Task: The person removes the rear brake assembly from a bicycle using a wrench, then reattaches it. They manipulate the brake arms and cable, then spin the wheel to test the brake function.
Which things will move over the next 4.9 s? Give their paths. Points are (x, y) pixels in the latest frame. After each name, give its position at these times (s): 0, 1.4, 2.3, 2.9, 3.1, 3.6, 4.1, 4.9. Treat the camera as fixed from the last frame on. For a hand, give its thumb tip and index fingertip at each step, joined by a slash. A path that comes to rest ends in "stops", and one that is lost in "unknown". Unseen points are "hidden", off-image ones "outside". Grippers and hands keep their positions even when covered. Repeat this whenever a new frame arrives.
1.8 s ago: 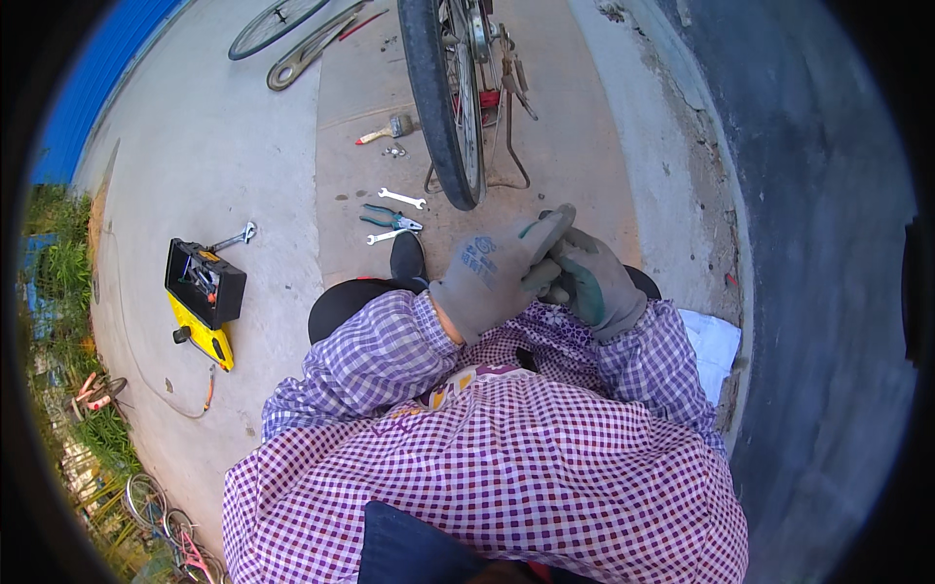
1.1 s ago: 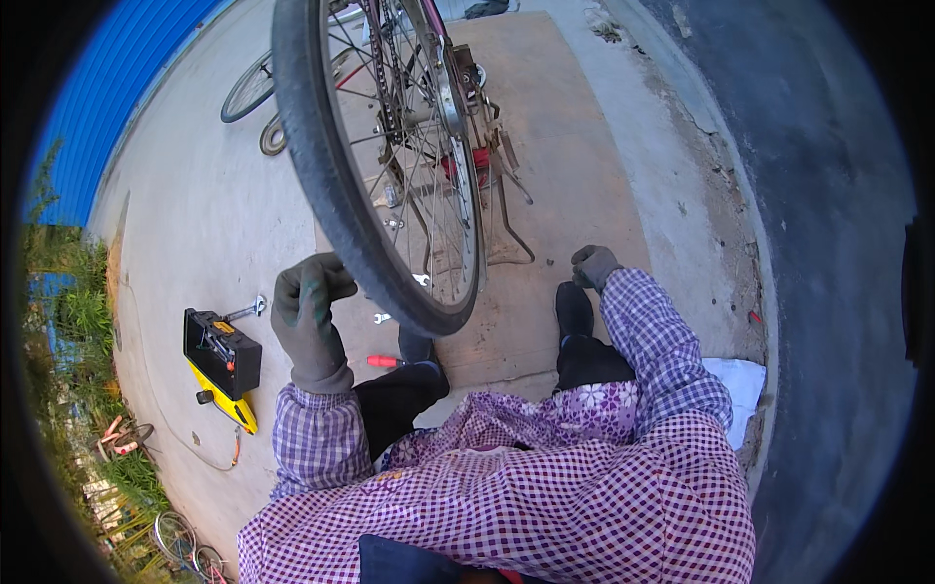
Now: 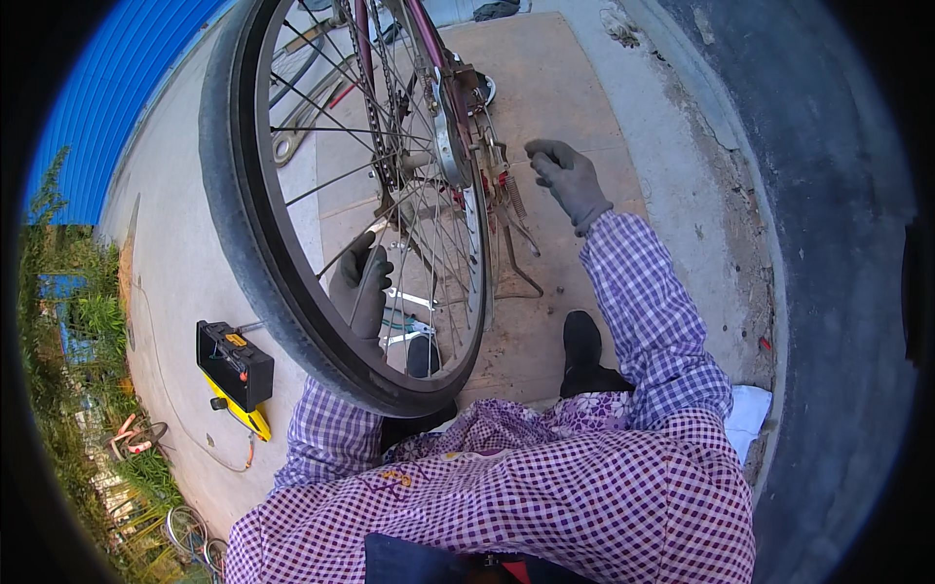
rusty U-shaped bicycle kickstand: (507, 234) (501, 238) (504, 240) (406, 308) (495, 274) (488, 271) (489, 276) (484, 267)
left hand: (381, 253)/(374, 240) (399, 266)/(386, 246) (386, 254)/(380, 251) (363, 283)/(358, 282) (362, 287)/(361, 283) (318, 254)/(336, 259) (285, 265)/(297, 270) (302, 257)/(302, 244)
right hand: (538, 161)/(530, 156) (491, 152)/(483, 143) (476, 168)/(465, 162) (448, 217)/(433, 239) (442, 233)/(434, 251) (436, 263)/(437, 265) (417, 285)/(423, 275) (407, 299)/(416, 283)

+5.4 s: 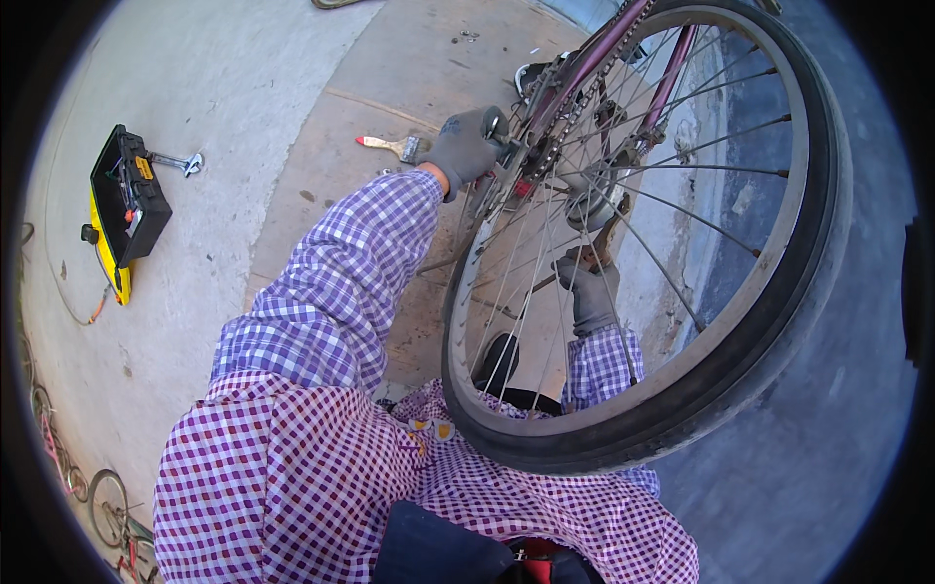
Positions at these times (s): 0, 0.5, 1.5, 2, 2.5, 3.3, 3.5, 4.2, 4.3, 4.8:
rusty U-shaped bicycle kickstand: (549, 277) (550, 304) (580, 306) (590, 306) (599, 304) (608, 328) (606, 328) (566, 332) (549, 340) (571, 338)
left hand: (509, 134)/(496, 125) (529, 161)/(532, 147) (568, 226)/(558, 194) (571, 214)/(551, 188) (581, 216)/(566, 196) (554, 257)/(543, 241) (550, 259)/(539, 243) (507, 277)/(502, 259) (491, 284)/(486, 267) (508, 284)/(502, 265)
right hand: (562, 264)/(574, 256) (556, 290)/(567, 284) (583, 288)/(587, 288) (604, 274)/(609, 278) (612, 278)/(629, 274) (629, 277)/(637, 283) (626, 280)/(631, 280) (579, 313)/(585, 292) (569, 325)/(568, 301) (595, 324)/(587, 301)

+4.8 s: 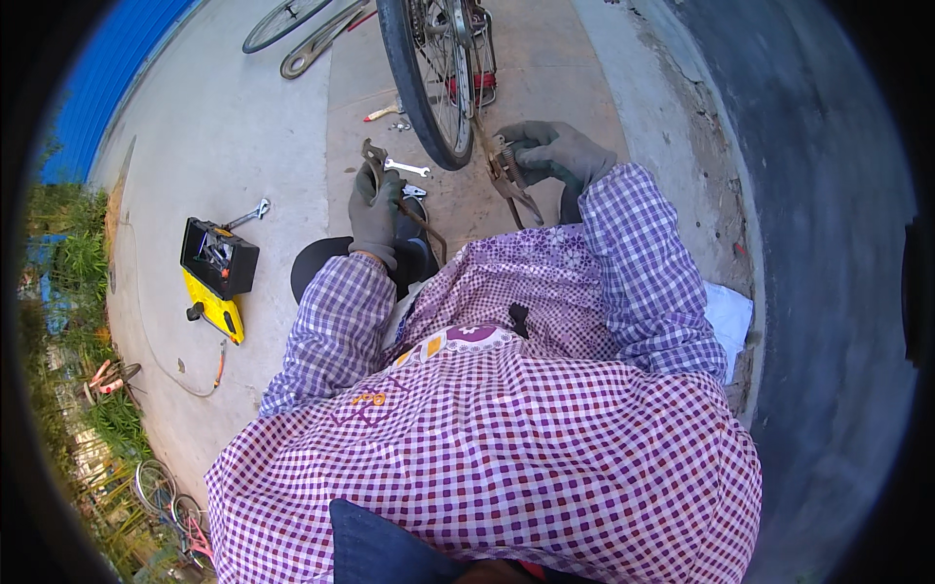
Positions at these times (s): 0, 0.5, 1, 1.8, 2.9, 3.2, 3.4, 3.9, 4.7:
rusty U-shaped bicycle kickstand: (510, 193) (512, 187) (499, 217) (492, 195) (492, 188) (493, 198) (485, 214) (474, 227) (516, 207)
left hand: (393, 173)/(383, 157) (425, 181)/(400, 158) (459, 238)/(429, 189) (460, 210)/(426, 169) (470, 218)/(424, 167) (456, 214)/(417, 171) (432, 207)/(414, 182) (411, 198)/(405, 198) (450, 188)/(452, 180)
right hand: (522, 159)/(503, 137) (520, 157)/(509, 145) (532, 179)/(526, 176) (536, 168)/(527, 164) (533, 160)/(528, 154) (532, 165)/(527, 161) (519, 165)/(514, 166) (516, 185)/(510, 186) (572, 149)/(548, 159)

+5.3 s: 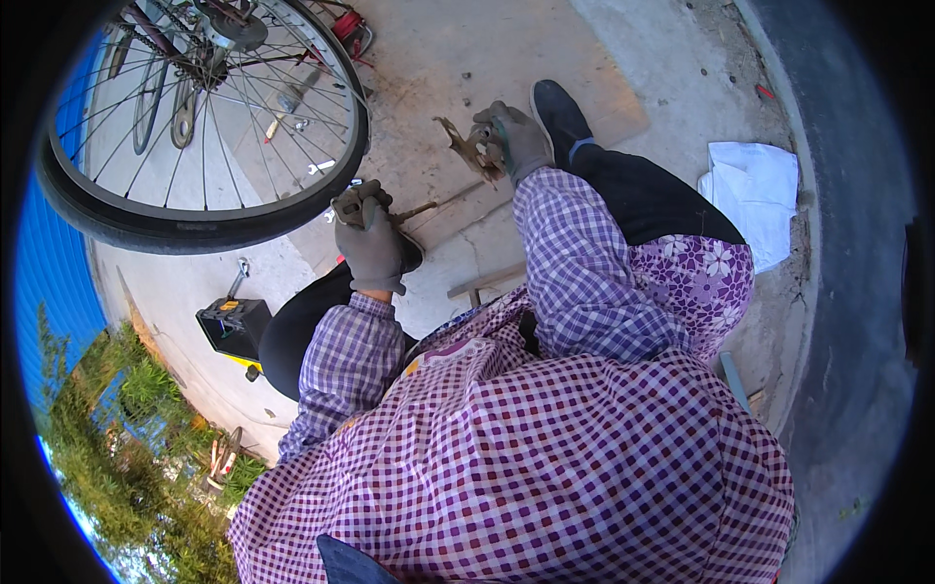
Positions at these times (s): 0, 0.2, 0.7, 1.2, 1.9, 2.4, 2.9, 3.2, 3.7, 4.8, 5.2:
rusty U-shaped bicycle kickstand: (456, 194) (434, 200) (420, 215) (401, 230) (407, 244) (390, 248) (402, 235) (408, 232) (413, 234) (425, 216) (436, 209)
left hand: (373, 205)/(375, 186) (351, 207)/(354, 194) (345, 207)/(345, 197) (333, 222)/(333, 212) (340, 226)/(338, 218) (326, 222)/(324, 217) (332, 210)/(333, 205) (332, 216)/(332, 206) (337, 227)/(338, 219) (386, 211)/(379, 214) (387, 204)/(386, 207)
right hand: (494, 110)/(480, 118) (474, 138)/(465, 129) (440, 185)/(443, 140) (434, 180)/(434, 163) (431, 218)/(449, 206) (411, 227)/(422, 210) (411, 202)/(432, 195) (410, 203)/(439, 192) (415, 212)/(438, 189) (475, 188)/(470, 165) (478, 179)/(474, 157)

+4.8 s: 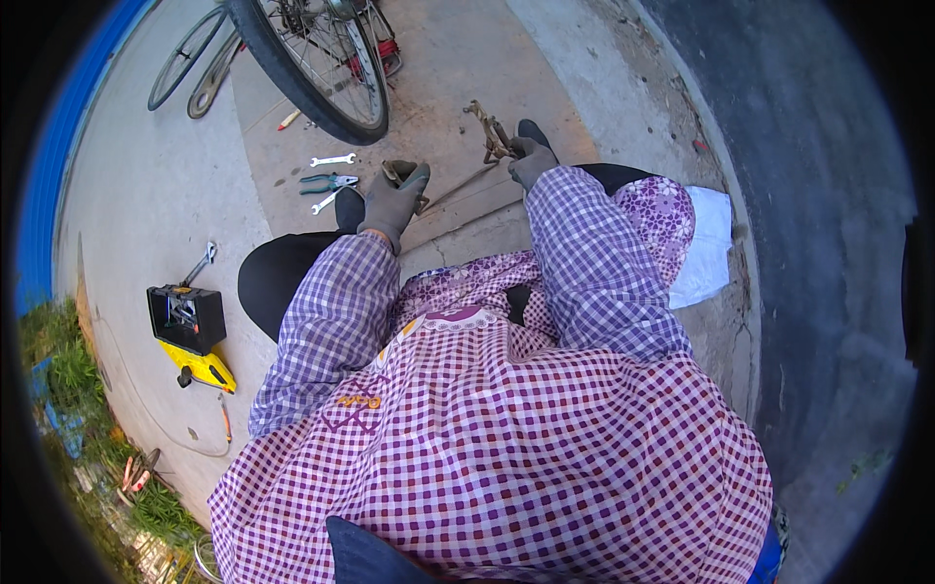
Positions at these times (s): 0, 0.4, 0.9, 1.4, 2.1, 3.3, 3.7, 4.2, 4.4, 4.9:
rusty U-shaped bicycle kickstand: (459, 185) (473, 180) (471, 180) (470, 180) (455, 188) (405, 163) (387, 167) (375, 178) (370, 181) (365, 182)
left hand: (426, 170)/(413, 172) (431, 163)/(425, 167) (412, 164)/(409, 168) (406, 165)/(404, 173) (388, 163)/(390, 173) (337, 174)/(346, 171) (327, 178)/(343, 174) (338, 190)/(345, 185) (340, 196)/(340, 187) (331, 194)/(332, 184)
right hand: (513, 169)/(510, 145) (517, 161)/(516, 139) (506, 151)/(507, 131) (503, 148)/(503, 130) (500, 157)/(498, 134) (440, 168)/(428, 130) (424, 174)/(417, 143) (407, 196)/(399, 162) stops

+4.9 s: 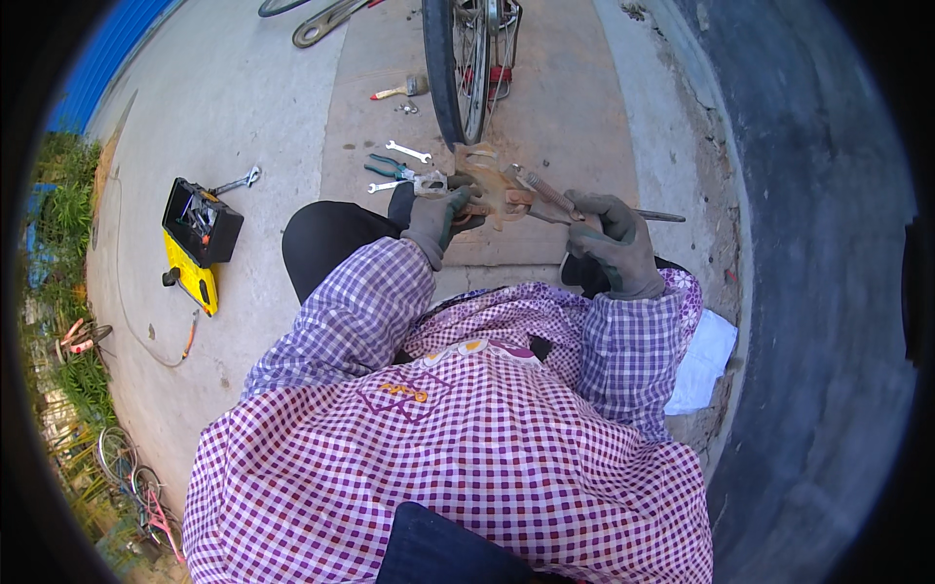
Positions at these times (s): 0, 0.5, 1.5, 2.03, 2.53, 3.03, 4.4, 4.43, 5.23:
rusty U-shaped bicycle kickstand: (523, 200) (554, 227) (634, 219) (628, 211) (612, 212) (639, 231) (638, 224) (637, 224) (725, 210)
left hand: (471, 190)/(470, 182) (509, 194)/(498, 159) (619, 161)/(616, 138) (587, 183)/(584, 161) (597, 165)/(576, 185) (598, 192)/(593, 181) (598, 181)/(584, 177) (593, 182)/(584, 174) (607, 53)/(593, 136)
right hand: (577, 235)/(574, 201) (601, 218)/(610, 204) (650, 199)/(639, 205) (656, 194)/(645, 196) (662, 186)/(642, 199) (678, 194)/(664, 207) (671, 193)/(658, 209) (670, 193)/(657, 209) (760, 214)/(745, 164)

